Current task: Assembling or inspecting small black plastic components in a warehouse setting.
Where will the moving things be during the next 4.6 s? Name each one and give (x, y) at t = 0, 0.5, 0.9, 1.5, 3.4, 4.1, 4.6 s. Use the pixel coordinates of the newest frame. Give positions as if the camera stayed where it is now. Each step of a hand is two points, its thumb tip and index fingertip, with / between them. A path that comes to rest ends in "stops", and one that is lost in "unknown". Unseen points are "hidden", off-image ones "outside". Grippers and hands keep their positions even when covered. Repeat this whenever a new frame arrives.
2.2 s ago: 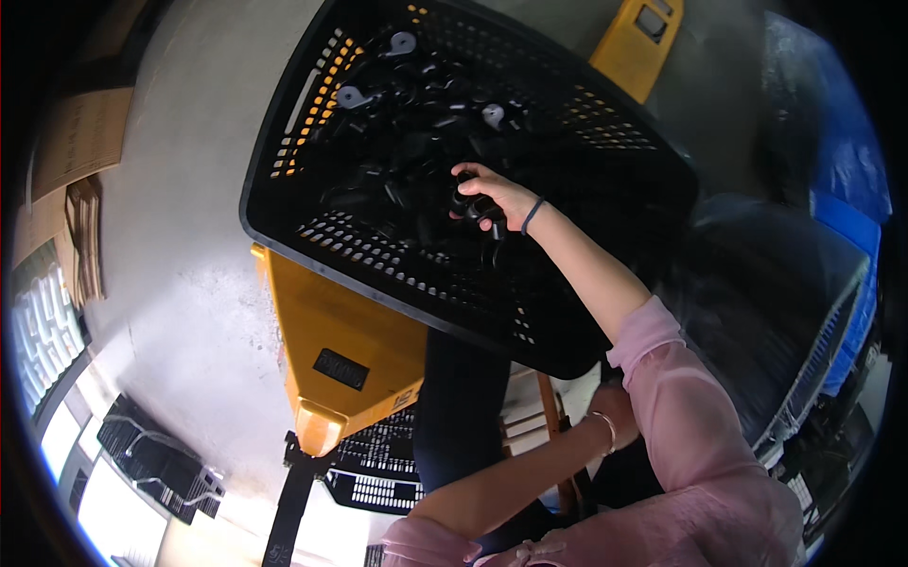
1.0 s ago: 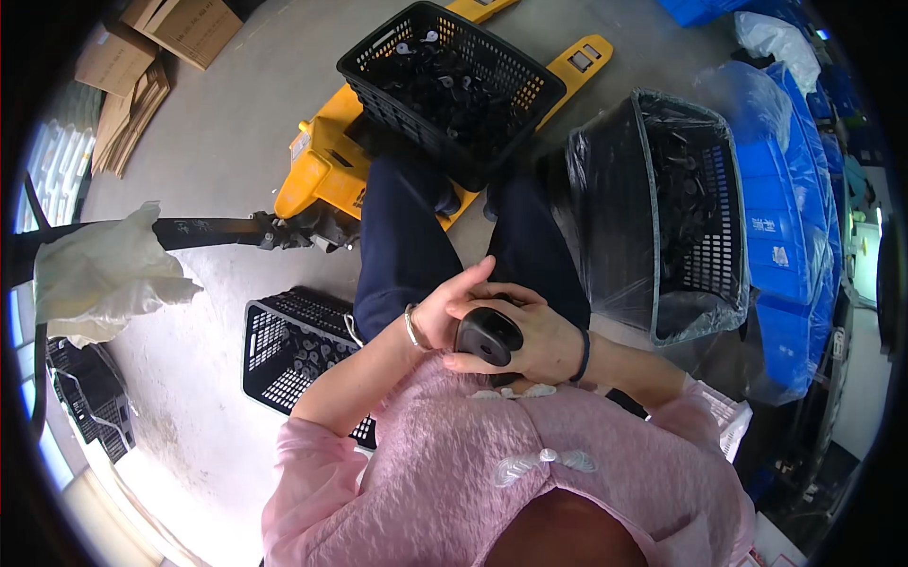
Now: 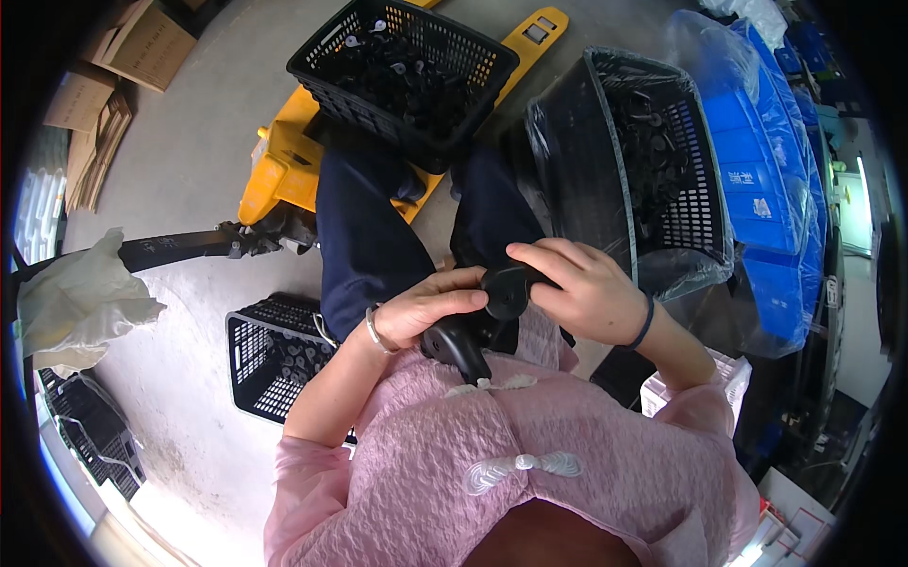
black plastic caster housing: (511, 288) (520, 257) (503, 274) (512, 261) (516, 220) (514, 259) (529, 246)
left hand: (485, 296)/(505, 286) (484, 295)/(507, 299) (477, 270)/(503, 286) (487, 293)/(510, 289) (479, 293)/(507, 301) (499, 286)/(512, 293) (495, 296)/(513, 308)
right hand: (541, 295)/(540, 287) (554, 236)/(530, 241) (543, 287)/(530, 272) (530, 277)/(523, 243) (526, 243)/(515, 210) (541, 253)/(527, 230) (551, 254)/(537, 231)

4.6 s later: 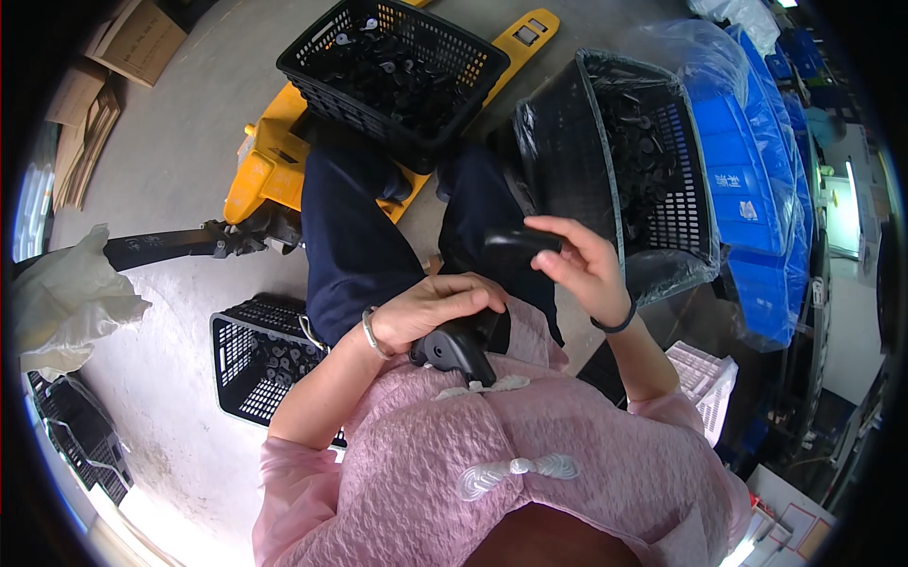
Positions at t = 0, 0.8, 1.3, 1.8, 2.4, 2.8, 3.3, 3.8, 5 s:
handful of black plastic parts: (460, 343) (461, 339) (452, 301) (448, 316) (446, 323) (447, 326) stops
black plastic caster housing: (519, 245) (501, 280) hidden hidden hidden hidden hidden hidden hidden
black plastic caster housing: hidden hidden hidden (501, 282) (494, 253) (505, 252) (502, 271) (509, 245) (499, 263)
left hand: (485, 296)/(503, 308) (475, 280)/(491, 282) (440, 248)/(481, 250) (453, 271)/(483, 254) (448, 268)/(466, 254) (453, 273)/(480, 264) (463, 283)/(481, 268) (465, 283)/(483, 272) (458, 273)/(478, 272)
right hand: (541, 254)/(527, 231) (532, 300)/(517, 263) (561, 277)/(559, 223) (505, 292)/(491, 275) (523, 263)/(507, 265) (523, 272)/(516, 243) (510, 269)/(513, 245) (511, 281)/(502, 238) (530, 243)/(529, 256)

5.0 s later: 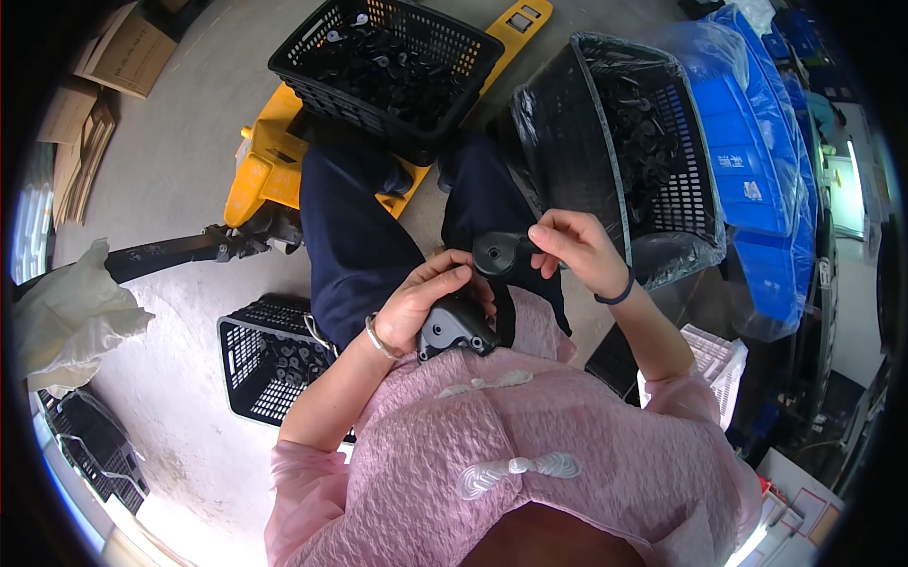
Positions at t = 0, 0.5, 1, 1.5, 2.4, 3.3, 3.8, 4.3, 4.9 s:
handful of black plastic parts: (455, 325) (459, 310) (452, 318) (451, 318) (451, 318) (453, 319) (447, 286) hidden hidden
black plastic caster housing: hidden hidden (508, 258) (528, 232) (507, 243) (491, 257) hidden hidden hidden
black plastic caster housing: hidden hidden hidden hidden hidden hidden hidden (471, 230) (500, 250)
black plastic caster housing: hidden hidden hidden hidden hidden hidden hidden (448, 263) (457, 290)
left hand: (461, 266)/(481, 263) (450, 247)/(479, 251) (450, 261)/(483, 263) (459, 264)/(480, 261) (459, 262)/(478, 263) (464, 261)/(485, 262) (430, 226)/(459, 235) (426, 232)/(434, 225) (455, 247)/(469, 239)
right hand: (533, 232)/(533, 245) (640, 192)/(598, 189) (537, 258)/(518, 235) (548, 227)/(507, 228) (537, 256)/(515, 223) (525, 270)/(508, 234) (594, 227)/(607, 193) (487, 238)/(476, 225) (501, 259)/(489, 228)

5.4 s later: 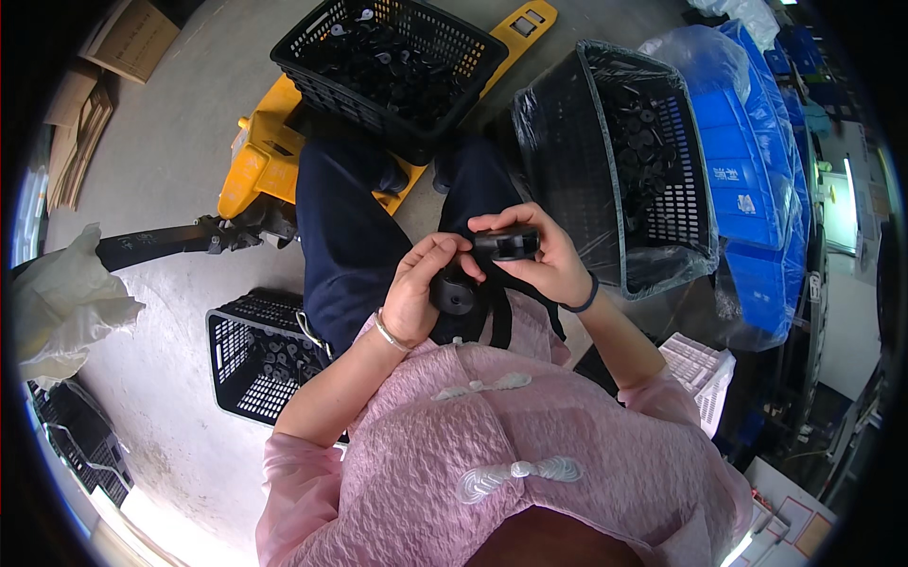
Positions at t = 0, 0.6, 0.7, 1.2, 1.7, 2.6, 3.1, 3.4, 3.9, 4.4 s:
black plastic caster housing: (505, 244) (493, 222) (483, 225) (471, 238) (512, 222) hidden hidden hidden hidden hidden
black plastic caster housing: (454, 292) (459, 302) (453, 309) (451, 310) (457, 304) (483, 256) (486, 244) (481, 249) (488, 235) (515, 246)
left hand: (446, 240)/(469, 245) (446, 239)/(467, 242) (447, 238)/(472, 244) (455, 247)/(471, 240) (457, 257)/(469, 230) (441, 221)/(484, 245) (444, 231)/(476, 240) (448, 248)/(463, 215) (455, 253)/(463, 216) (459, 264)/(467, 234)
right hand: (500, 259)/(496, 224) (509, 238)/(502, 208) (512, 239)/(500, 215) (526, 241)/(513, 207) (546, 230)/(544, 200) (503, 267)/(498, 242) (506, 256)/(506, 226) (509, 266)/(504, 230) (508, 248)/(503, 217) (500, 247)/(500, 219)

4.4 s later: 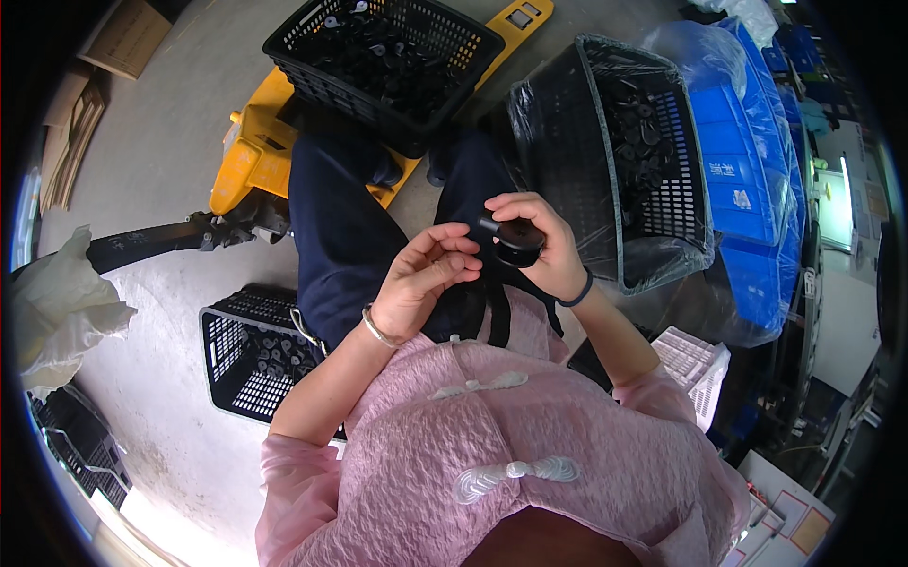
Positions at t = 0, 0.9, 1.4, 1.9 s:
left hand: (457, 259)/(465, 228) (471, 171)/(475, 176) (492, 179)/(493, 179) (489, 169)/(491, 172)
right hand: (500, 242)/(500, 214) (497, 119)/(500, 85) (392, 115)/(401, 94) (373, 126)/(387, 110)

